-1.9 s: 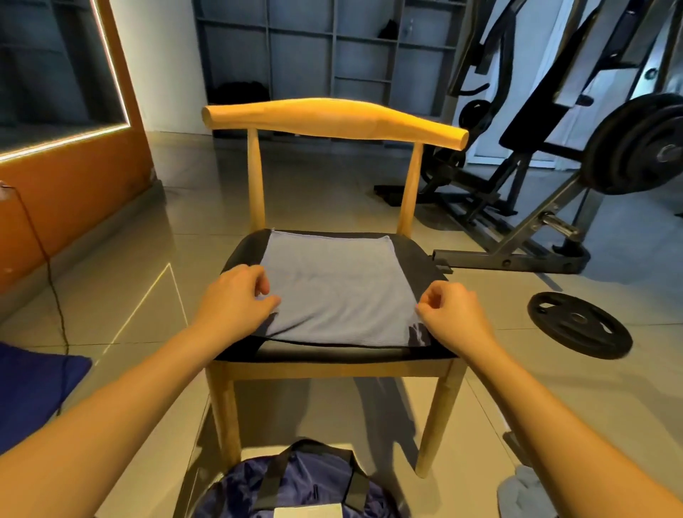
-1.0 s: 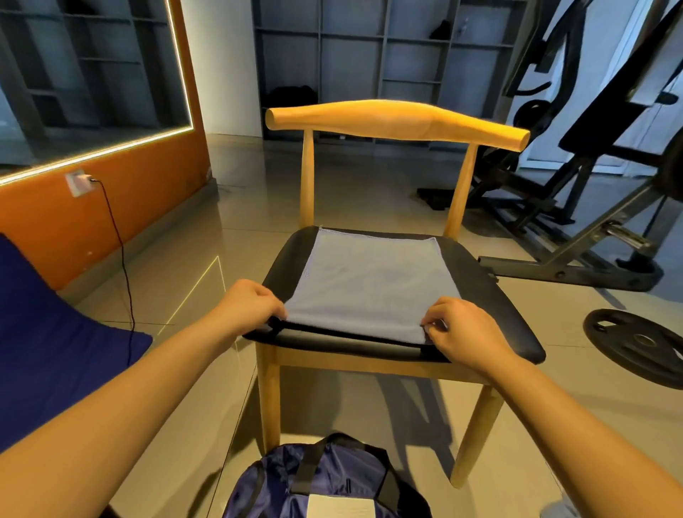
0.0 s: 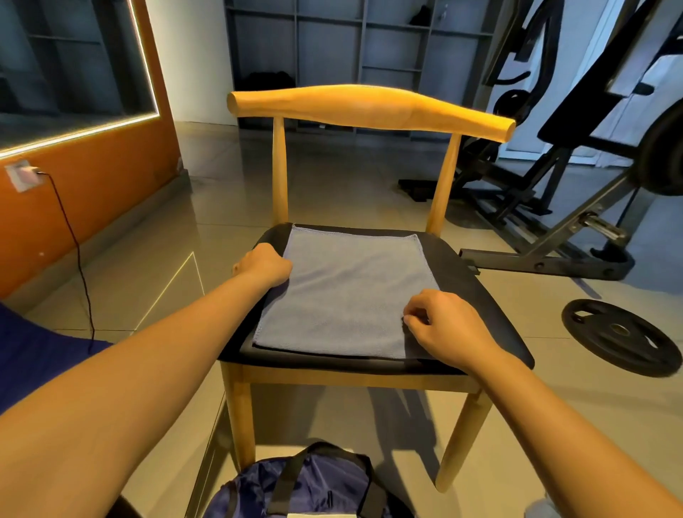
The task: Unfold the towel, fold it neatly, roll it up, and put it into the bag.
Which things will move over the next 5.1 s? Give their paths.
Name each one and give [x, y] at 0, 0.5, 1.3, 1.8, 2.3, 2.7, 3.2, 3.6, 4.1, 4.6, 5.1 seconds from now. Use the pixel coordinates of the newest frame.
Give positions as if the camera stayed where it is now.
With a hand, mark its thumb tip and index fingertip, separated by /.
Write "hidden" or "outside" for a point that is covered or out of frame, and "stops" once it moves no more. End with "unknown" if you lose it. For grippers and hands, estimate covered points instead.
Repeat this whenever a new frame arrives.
light blue towel: [347, 292] [349, 297] [350, 307] [348, 306] [354, 292] [350, 291] [353, 293] [355, 293] [365, 275] [361, 290] [361, 289]
left hand: [287, 260]/[275, 269] [305, 230]/[300, 235] [299, 231]/[296, 233] [296, 225]/[291, 224] [319, 275]/[309, 255] [286, 355]/[286, 330] [261, 323]/[266, 330] [248, 300]/[251, 314] [285, 207]/[292, 212] [293, 252]/[293, 256] [304, 252]/[280, 263]
right hand: [403, 312]/[400, 312] [394, 283]/[392, 273] [393, 273]/[391, 274] [393, 274]/[391, 275] [409, 290]/[420, 276] [405, 360]/[420, 344] [446, 351]/[438, 346] [468, 311]/[467, 329] [460, 230]/[454, 227] [442, 276]/[440, 275] [429, 258]/[438, 266]

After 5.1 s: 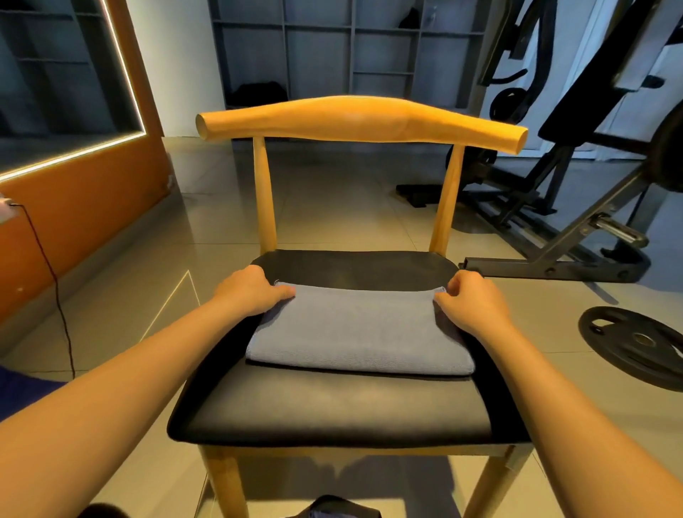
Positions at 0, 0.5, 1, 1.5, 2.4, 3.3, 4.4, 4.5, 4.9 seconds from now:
light blue towel: [361, 330] [343, 322] [361, 333] [361, 336] [347, 335] [349, 342] [349, 337] [347, 336] [350, 344]
left hand: [294, 289]/[267, 303] [277, 286]/[271, 287] [363, 265]/[358, 250] [359, 428]/[357, 397] [301, 353]/[299, 375] [301, 389]/[304, 376] [313, 382]/[305, 358] [307, 371]/[302, 354] [302, 342]/[292, 364]
right hand: [437, 290]/[449, 298] [415, 300]/[419, 299] [416, 350]/[420, 326] [416, 351]/[428, 359] [389, 375]/[402, 376] [406, 395]/[407, 389] [391, 390]/[393, 365] [393, 377]/[392, 361] [396, 363]/[420, 373]

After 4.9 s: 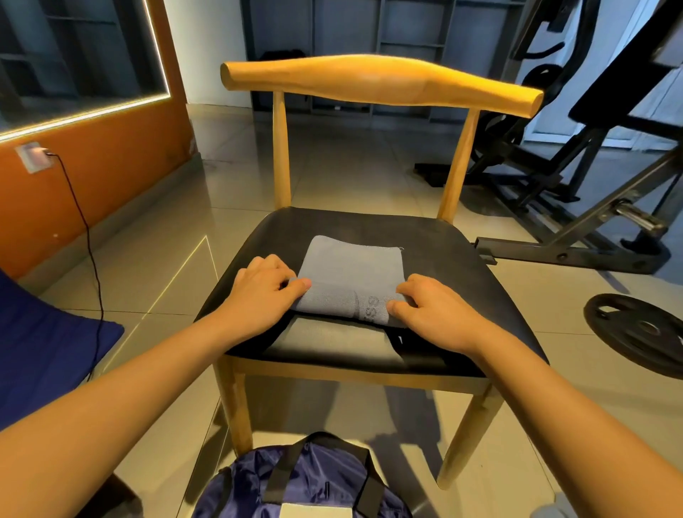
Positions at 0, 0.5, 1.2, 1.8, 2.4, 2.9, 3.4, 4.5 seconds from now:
light blue towel: [350, 283] [347, 278] [351, 283] [349, 273] [357, 263] [352, 261] [356, 275] outside
left hand: [307, 278]/[296, 296] [313, 291]/[310, 280] [322, 291]/[317, 276] [323, 255]/[320, 265] [337, 248]/[345, 250] [350, 246]/[337, 255] [351, 249]/[327, 273] [349, 441]/[328, 444]
right hand: [390, 302]/[411, 314] [382, 305]/[385, 294] [377, 310]/[387, 295] [378, 277]/[374, 271] [375, 261]/[373, 255] [385, 249]/[377, 260] [388, 259]/[378, 264] [325, 500]/[323, 486]

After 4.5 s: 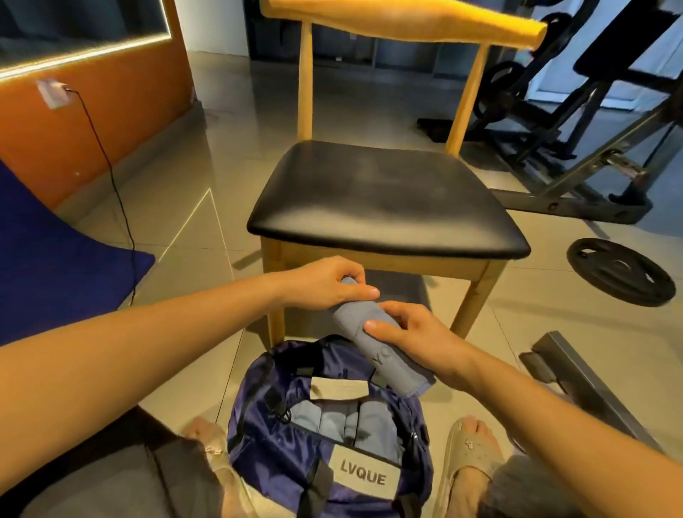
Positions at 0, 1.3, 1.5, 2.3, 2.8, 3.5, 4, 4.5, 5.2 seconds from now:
light blue towel: [379, 342] [357, 439] [345, 435] [347, 436] [346, 447] [352, 424] [343, 417] hidden hidden
navy duffel bag: [329, 433] [322, 434] [320, 431] [323, 431] [324, 437] [327, 434] [330, 439] [323, 395] [323, 395]
left hand: [380, 290]/[362, 299] [333, 401]/[333, 391] [334, 380]/[335, 384] [348, 422]/[353, 394] [352, 451]/[351, 404] [348, 422]/[352, 402] [346, 403]/[356, 393] [479, 442]/[476, 442] outside/[550, 496]
right hand: [364, 324]/[361, 321] [360, 440]/[367, 451] [359, 441]/[373, 451] [363, 438]/[365, 438] [357, 484]/[371, 483] [379, 457]/[376, 466] [382, 453]/[379, 467] [546, 506]/outside outside

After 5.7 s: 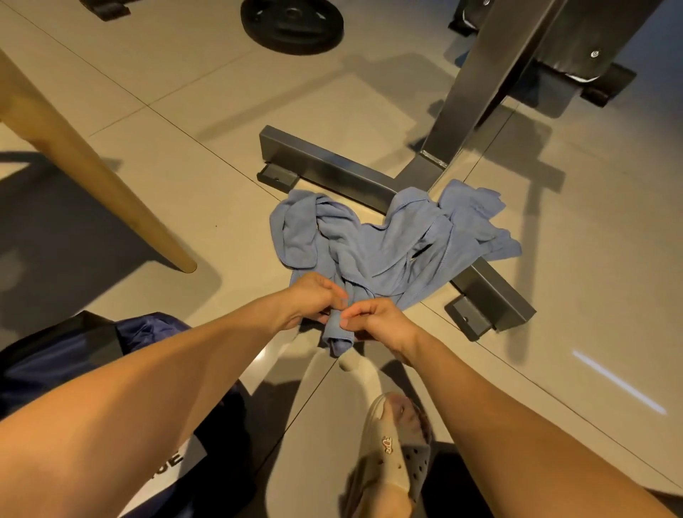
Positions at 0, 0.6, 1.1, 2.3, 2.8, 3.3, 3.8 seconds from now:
light blue towel: [336, 267] [333, 285] [287, 211] outside outside outside outside
left hand: [346, 305]/[348, 303] [314, 282]/[305, 264] [140, 53]/[146, 60] unknown
right hand: [344, 327]/[341, 322] [325, 266]/[332, 278] outside unknown

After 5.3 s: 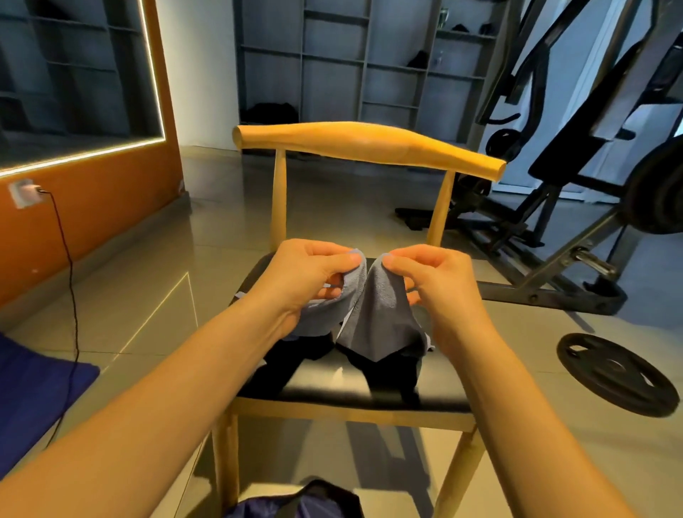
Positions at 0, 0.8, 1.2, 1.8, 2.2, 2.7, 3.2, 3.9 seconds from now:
light blue towel: [361, 315] [353, 309] [352, 312] [359, 311] [347, 272] [350, 297] [371, 316] [380, 321]
left hand: [359, 260]/[360, 259] [358, 250]/[367, 248] [356, 255]/[364, 256] [366, 250]/[372, 248] [328, 250]/[302, 267] [321, 264]/[331, 263] [366, 322]/[350, 314] [361, 354]/[344, 348]
right hand: [385, 259]/[383, 262] [375, 249]/[370, 249] [372, 258]/[361, 254] [370, 253]/[369, 258] [381, 174]/[375, 186] [392, 170]/[391, 171] [436, 230]/[429, 228] [459, 252]/[452, 246]

